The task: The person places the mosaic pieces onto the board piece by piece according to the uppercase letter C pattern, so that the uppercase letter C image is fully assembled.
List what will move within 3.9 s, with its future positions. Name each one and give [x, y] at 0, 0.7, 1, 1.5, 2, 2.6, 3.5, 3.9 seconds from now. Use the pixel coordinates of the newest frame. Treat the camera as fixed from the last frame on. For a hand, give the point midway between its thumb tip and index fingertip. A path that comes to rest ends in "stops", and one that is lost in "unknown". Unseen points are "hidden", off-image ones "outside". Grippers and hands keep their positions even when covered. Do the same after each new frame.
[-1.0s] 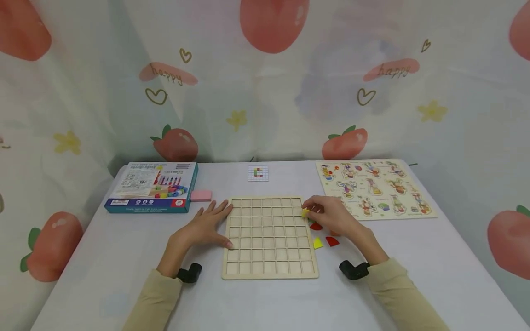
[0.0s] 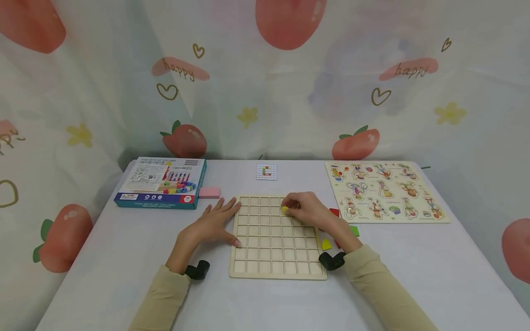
red square tile: [335, 212] [335, 212] [335, 212] [335, 212] [335, 212] [333, 213] [325, 206] [312, 206]
right hand: [293, 209] [295, 211] [304, 209] [328, 204] [341, 208] [338, 214] [334, 204] [323, 206]

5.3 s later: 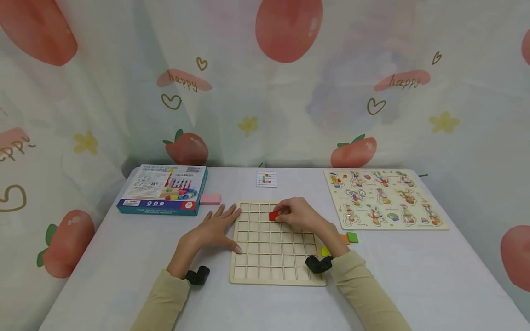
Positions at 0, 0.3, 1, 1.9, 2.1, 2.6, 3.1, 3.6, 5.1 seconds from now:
yellow quarter-circle tile: [325, 252] [325, 252] [325, 252] [325, 252] [325, 252] [325, 252] [324, 250] [326, 250] [296, 229]
right hand: [285, 215] [285, 215] [285, 216] [307, 220] [317, 224] [332, 233] [335, 248] [336, 250] [304, 227]

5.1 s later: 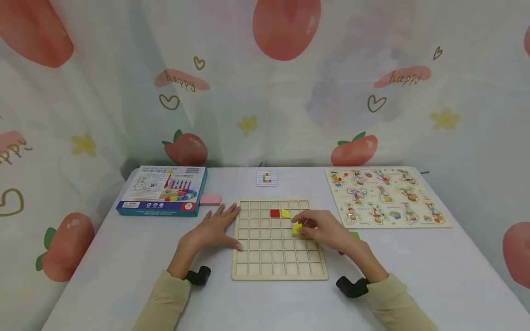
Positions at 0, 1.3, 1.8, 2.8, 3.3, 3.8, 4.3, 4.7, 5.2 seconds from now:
yellow quarter-circle tile: [296, 229] [260, 211] [264, 212] stops
right hand: [305, 227] [270, 207] [272, 208] [285, 210] [304, 212] [315, 212] [323, 222] [328, 223] [329, 221]

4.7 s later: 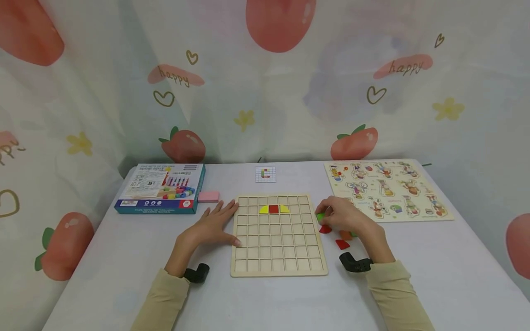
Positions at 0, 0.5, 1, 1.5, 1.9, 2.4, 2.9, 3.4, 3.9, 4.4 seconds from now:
green square tile: [320, 217] [321, 216] [319, 215] [315, 210] [308, 205] [300, 209] [292, 212] [287, 213] [276, 217] [268, 216]
right hand: [327, 218] [329, 217] [327, 212] [324, 206] [320, 204] [311, 208] [305, 212] [298, 213] [288, 216] [279, 215]

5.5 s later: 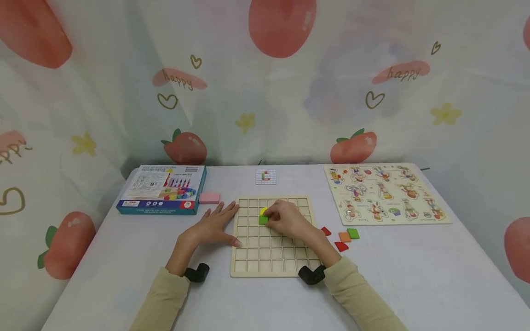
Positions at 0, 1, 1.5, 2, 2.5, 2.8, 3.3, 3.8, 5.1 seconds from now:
right hand: [275, 220] [305, 230] [323, 229] [335, 233] [335, 232] [334, 232] [343, 233] [361, 234] [355, 233]

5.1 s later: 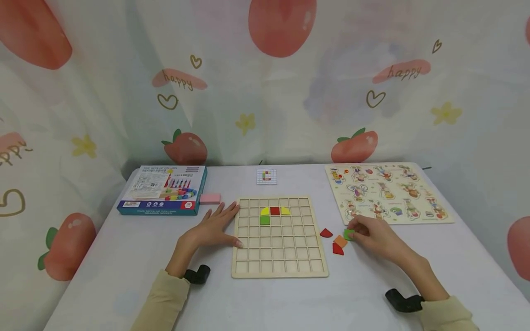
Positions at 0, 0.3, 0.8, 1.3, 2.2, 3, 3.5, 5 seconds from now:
green square tile: [348, 234] [346, 233] [321, 220] [295, 218] [266, 228] stops
red quarter-circle tile: [325, 234] [325, 234] [325, 234] hidden hidden hidden hidden [299, 229]
right hand: [357, 233] [354, 231] [330, 221] [305, 218] [275, 229] [301, 227] [327, 229] [307, 231]

